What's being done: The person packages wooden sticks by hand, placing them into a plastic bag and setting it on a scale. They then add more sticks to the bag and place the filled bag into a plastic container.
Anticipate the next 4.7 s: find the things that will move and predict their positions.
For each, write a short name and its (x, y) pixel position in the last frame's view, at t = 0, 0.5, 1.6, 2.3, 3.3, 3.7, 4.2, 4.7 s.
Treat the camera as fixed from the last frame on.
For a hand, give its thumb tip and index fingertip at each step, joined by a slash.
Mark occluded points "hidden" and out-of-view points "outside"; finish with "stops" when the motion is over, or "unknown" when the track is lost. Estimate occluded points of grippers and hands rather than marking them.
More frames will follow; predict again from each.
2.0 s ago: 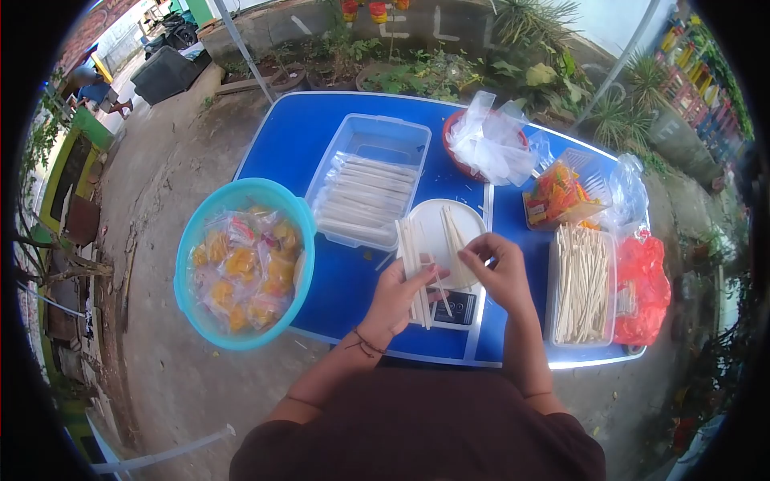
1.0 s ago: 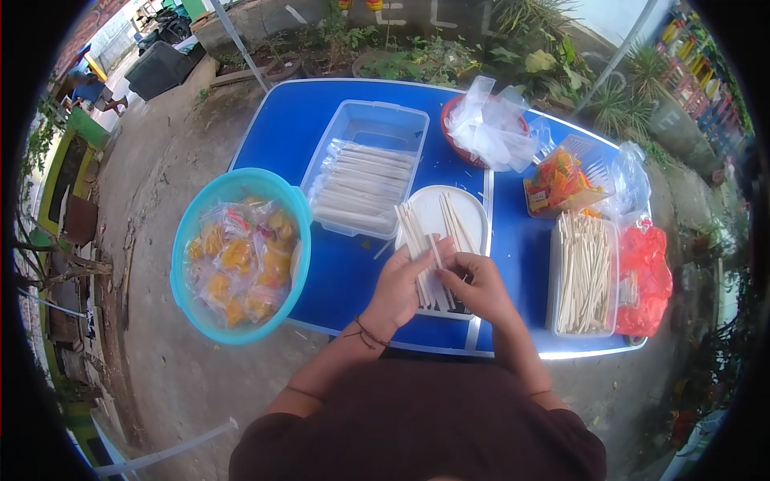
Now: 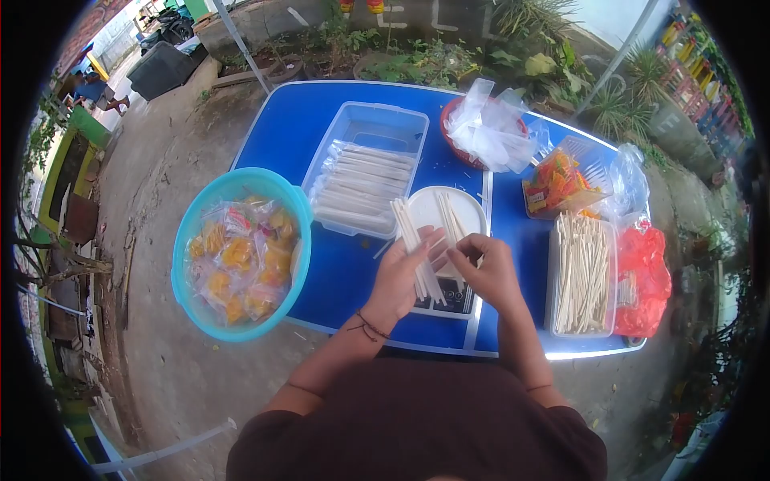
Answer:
bunch of wooden sticks: (416, 250) (422, 247) (414, 245) (408, 246) (404, 241) (403, 244) (409, 248) (464, 237)
left hand: (425, 242)/(431, 229) (424, 243)/(437, 231) (426, 245)/(438, 235) (420, 248)/(430, 240) (410, 242)/(426, 235) (405, 241)/(424, 234) (414, 245)/(432, 240) (450, 261)/(463, 252)
right hand: (452, 253)/(457, 253) (434, 265)/(439, 265) (430, 269)/(436, 267) (445, 257)/(446, 260) (450, 248)/(454, 251) (457, 234)/(463, 230) (449, 256)/(455, 257) (442, 283)/(444, 263)

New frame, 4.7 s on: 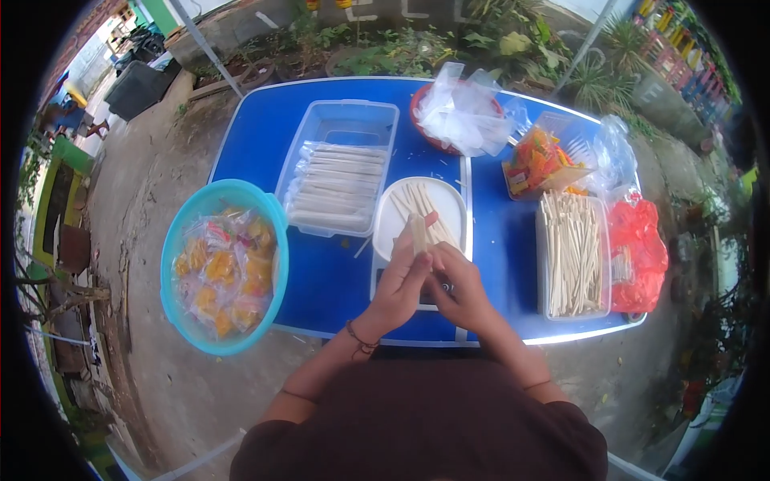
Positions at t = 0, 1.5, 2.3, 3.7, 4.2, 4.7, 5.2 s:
narrow clear plastic bag: hidden hidden (494, 132) (425, 273) (404, 289) (403, 278) (407, 288)
left hand: (425, 256)/(439, 244) (469, 207)/(476, 178) (454, 192)/(452, 156) (435, 269)/(434, 248) (400, 248)/(406, 237) (421, 282)/(410, 269) (418, 296)/(405, 284)
right hand: (421, 278)/(421, 258) (491, 194)/(495, 171) (521, 147)/(526, 133) (446, 241)/(453, 227) (413, 308)/(415, 303) (438, 268)/(443, 252) (435, 275)/(438, 269)

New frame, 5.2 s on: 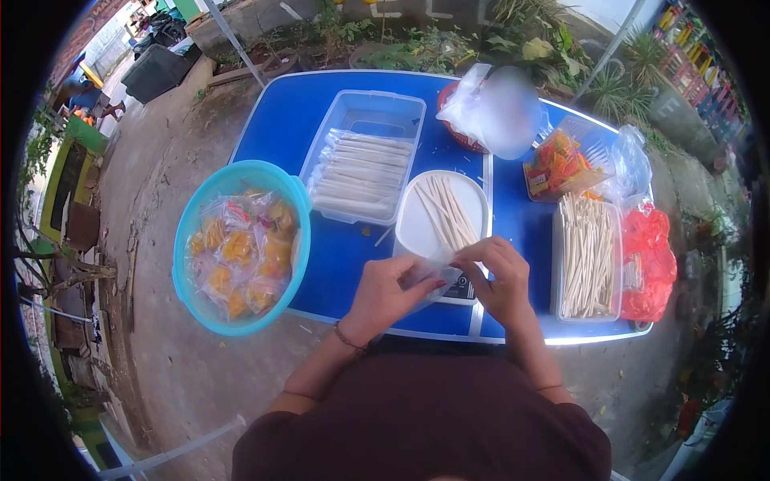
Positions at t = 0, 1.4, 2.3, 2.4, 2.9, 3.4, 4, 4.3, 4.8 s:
bunch of wooden sticks: (448, 213) (448, 213) (444, 217) (446, 216) (447, 212) (537, 202) (499, 206) (483, 224) (459, 269)
narrow clear plastic bag: (430, 277) (419, 286) (402, 289) (408, 292) (434, 278) (430, 268) (428, 277) (428, 282) (428, 283)
left hand: (440, 285)/(427, 272) (422, 300)/(414, 287) (418, 271)/(420, 269) (417, 259)/(427, 259) (440, 249)/(450, 253) (442, 268)/(439, 260) (439, 267)/(440, 261) (437, 268)/(443, 265) (434, 264)/(445, 262)
right hand: (459, 265)/(463, 258) (447, 272)/(451, 259) (462, 219)/(469, 221) (464, 217)/(469, 220) (455, 244)/(457, 240) (522, 214)/(512, 208) (473, 231)/(468, 226) (489, 218)/(511, 172) (474, 227)/(480, 185)

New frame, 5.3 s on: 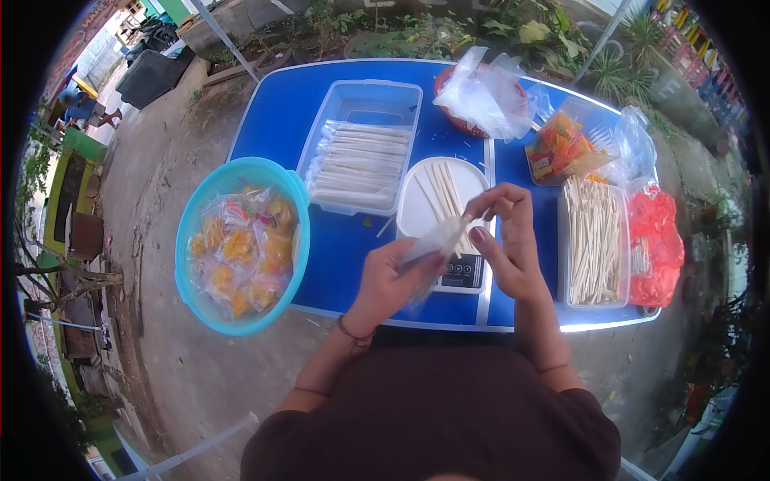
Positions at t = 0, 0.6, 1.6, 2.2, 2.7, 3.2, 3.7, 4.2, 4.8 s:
bunch of wooden sticks: (439, 255) (423, 263) (449, 272) (528, 192) (477, 219) (454, 248) (437, 254) (438, 256) (417, 248)
narrow clear plastic bag: (433, 255) (418, 253) (445, 262) (442, 259) (434, 269) (435, 265) (433, 257) (434, 253) (412, 246)
left hand: (434, 256)/(439, 252) (413, 243)/(419, 240) (443, 251)/(451, 246) (452, 266)/(445, 263) (439, 257)/(445, 256) (437, 249)/(445, 247) (428, 247)/(438, 239) (431, 259)/(435, 249) (407, 232)/(420, 229)
right hand: (474, 230)/(486, 203) (462, 211)/(475, 211) (461, 243)/(461, 236) (522, 202)/(514, 194) (494, 203)/(499, 167) (478, 212)/(471, 181) (466, 226)/(454, 200) (472, 210)/(474, 203) (460, 220)/(470, 222)

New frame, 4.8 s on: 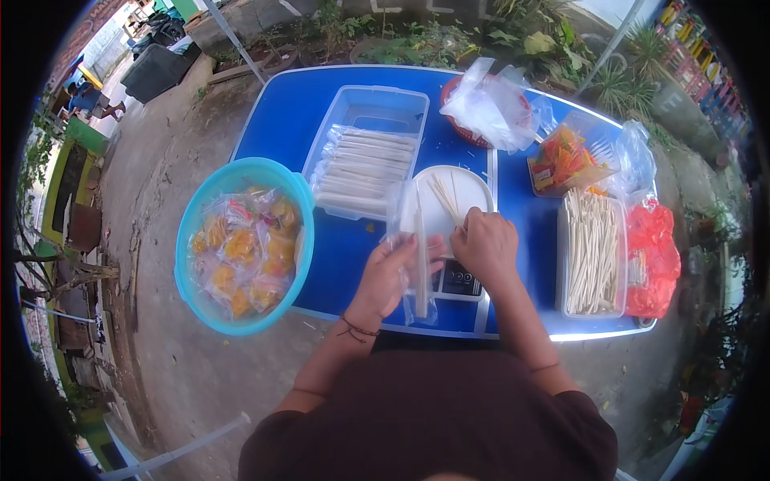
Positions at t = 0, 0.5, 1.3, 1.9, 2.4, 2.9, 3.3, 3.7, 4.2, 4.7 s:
bunch of wooden sticks: (421, 255) (435, 251) (447, 237) (447, 249) (493, 193) (549, 199) (508, 202) (498, 221) (459, 253) (450, 257)
narrow clear plastic bag: (415, 253) (427, 241) (439, 232) (442, 241) (438, 238) (449, 251) (449, 249) (452, 253) (455, 253) (446, 254)
left hand: (411, 239)/(424, 236) (423, 225)/(435, 219) (439, 234)/(443, 210) (443, 252)/(445, 217) (440, 247)/(440, 236) (455, 269)/(445, 258) (451, 267)/(445, 255) (456, 273)/(449, 262) (445, 257)/(450, 254) (445, 255)/(451, 249)
right hand: (463, 229)/(473, 231) (461, 229)/(466, 231) (452, 220)/(452, 209) (460, 223)/(454, 206) (484, 197)/(489, 193) (538, 207)/(538, 198) (492, 215)/(495, 206) (505, 200)/(528, 151) (493, 222)/(491, 207) (481, 244)/(490, 218)

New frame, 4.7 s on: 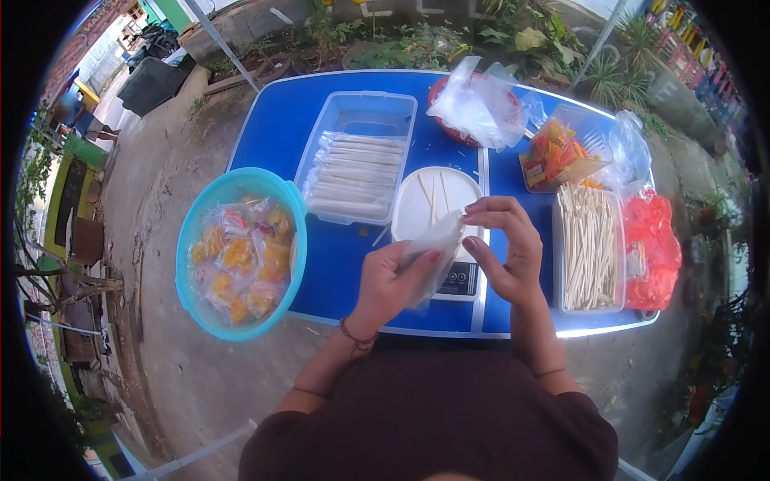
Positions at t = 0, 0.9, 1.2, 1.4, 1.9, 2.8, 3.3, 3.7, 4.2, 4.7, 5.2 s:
bunch of wooden sticks: (438, 257) (431, 259) (444, 251) (415, 225) (409, 224) (416, 228) (444, 269) (472, 277) (479, 263) (466, 278) (395, 250)
narrow clear plastic bag: (434, 255) (429, 257) (435, 244) (403, 227) (399, 228) (409, 236) (435, 267) (472, 264) (482, 251) (463, 275) (382, 244)
left hand: (432, 256)/(439, 249) (431, 257)/(436, 247) (430, 255)/(433, 244) (408, 239)/(405, 229) (406, 237)/(398, 228) (408, 238)/(405, 222) (424, 268)/(435, 262) (443, 287)/(443, 276) (426, 264)/(426, 256) (463, 311)/(460, 289) (396, 247)/(402, 241)
right hand: (466, 243)/(474, 217) (467, 240)/(458, 233) (467, 228)/(488, 184) (428, 280)/(435, 249) (452, 263)/(450, 271) (470, 254)/(470, 263) (450, 269)/(447, 240) (511, 219)/(514, 209) (557, 211)/(548, 212) (490, 248)/(491, 250) (442, 220)/(464, 218)

